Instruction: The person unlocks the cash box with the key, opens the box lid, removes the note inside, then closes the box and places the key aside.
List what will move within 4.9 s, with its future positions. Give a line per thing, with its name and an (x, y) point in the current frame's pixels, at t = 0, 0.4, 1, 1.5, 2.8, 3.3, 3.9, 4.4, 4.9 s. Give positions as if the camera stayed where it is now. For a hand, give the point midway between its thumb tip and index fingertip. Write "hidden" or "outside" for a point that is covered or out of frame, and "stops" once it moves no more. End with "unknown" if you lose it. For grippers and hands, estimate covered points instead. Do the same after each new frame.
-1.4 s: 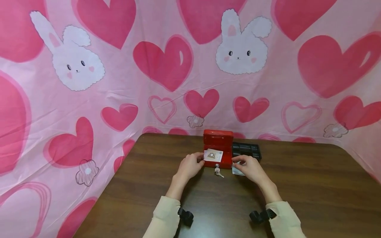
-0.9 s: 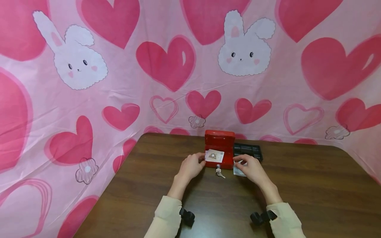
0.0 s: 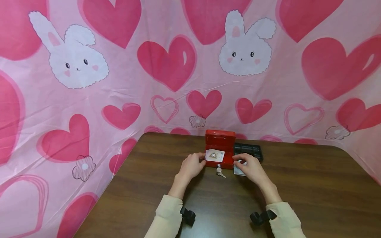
right hand: (235, 161) (235, 162) (232, 158) (227, 156) (225, 156) (223, 155) (221, 154) (222, 153) (224, 148)

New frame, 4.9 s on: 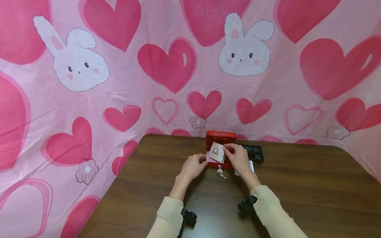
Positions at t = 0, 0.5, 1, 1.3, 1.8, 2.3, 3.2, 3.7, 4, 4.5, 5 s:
folded tan banknote: (217, 152) (220, 150) (224, 151) (226, 151) (228, 150) (233, 150) (247, 154) (253, 157) (256, 158) (263, 162) (264, 167)
right hand: (225, 149) (228, 147) (233, 148) (236, 148) (238, 149) (244, 148) (256, 148) (262, 149) (265, 150) (271, 153) (272, 157)

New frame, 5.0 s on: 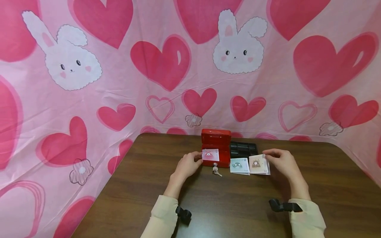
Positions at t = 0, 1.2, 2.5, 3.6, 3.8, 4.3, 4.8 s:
right hand: (266, 155) (260, 156) (250, 154) (226, 149) (222, 149) (220, 150) (217, 153)

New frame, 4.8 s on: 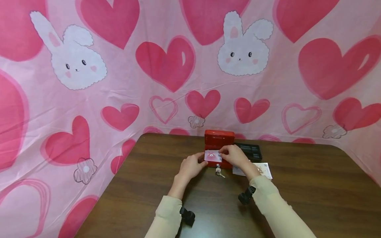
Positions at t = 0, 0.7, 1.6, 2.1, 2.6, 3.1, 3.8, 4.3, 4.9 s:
folded pink banknote: (213, 156) (213, 157) (213, 156) (214, 154) (216, 151) (220, 150) (223, 150) (227, 151) (231, 153)
right hand: (220, 155) (220, 156) (218, 154) (219, 151) (222, 148) (226, 148) (232, 146) (235, 147) (240, 149)

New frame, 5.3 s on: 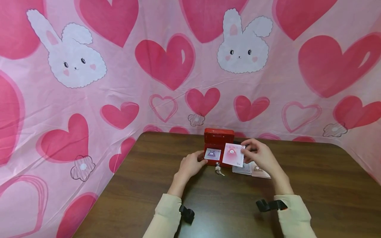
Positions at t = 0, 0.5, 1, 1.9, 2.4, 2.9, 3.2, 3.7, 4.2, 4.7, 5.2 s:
folded pink banknote: (233, 155) (235, 163) (238, 177) (243, 181) stops
right hand: (242, 150) (244, 156) (246, 168) (249, 174) (250, 177) (249, 171) (247, 167) (241, 162) (237, 158) (228, 155) (224, 153)

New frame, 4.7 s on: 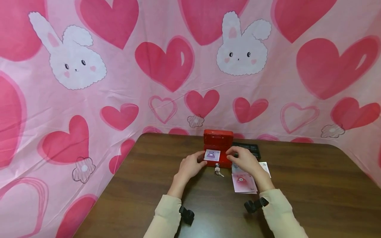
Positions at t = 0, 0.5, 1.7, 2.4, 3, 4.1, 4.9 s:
folded purple banknote: (212, 155) (212, 155) (211, 156) (211, 156) (211, 154) (218, 151) (222, 153)
right hand: (228, 156) (224, 154) (218, 157) (216, 156) (217, 153) (225, 150) (230, 152)

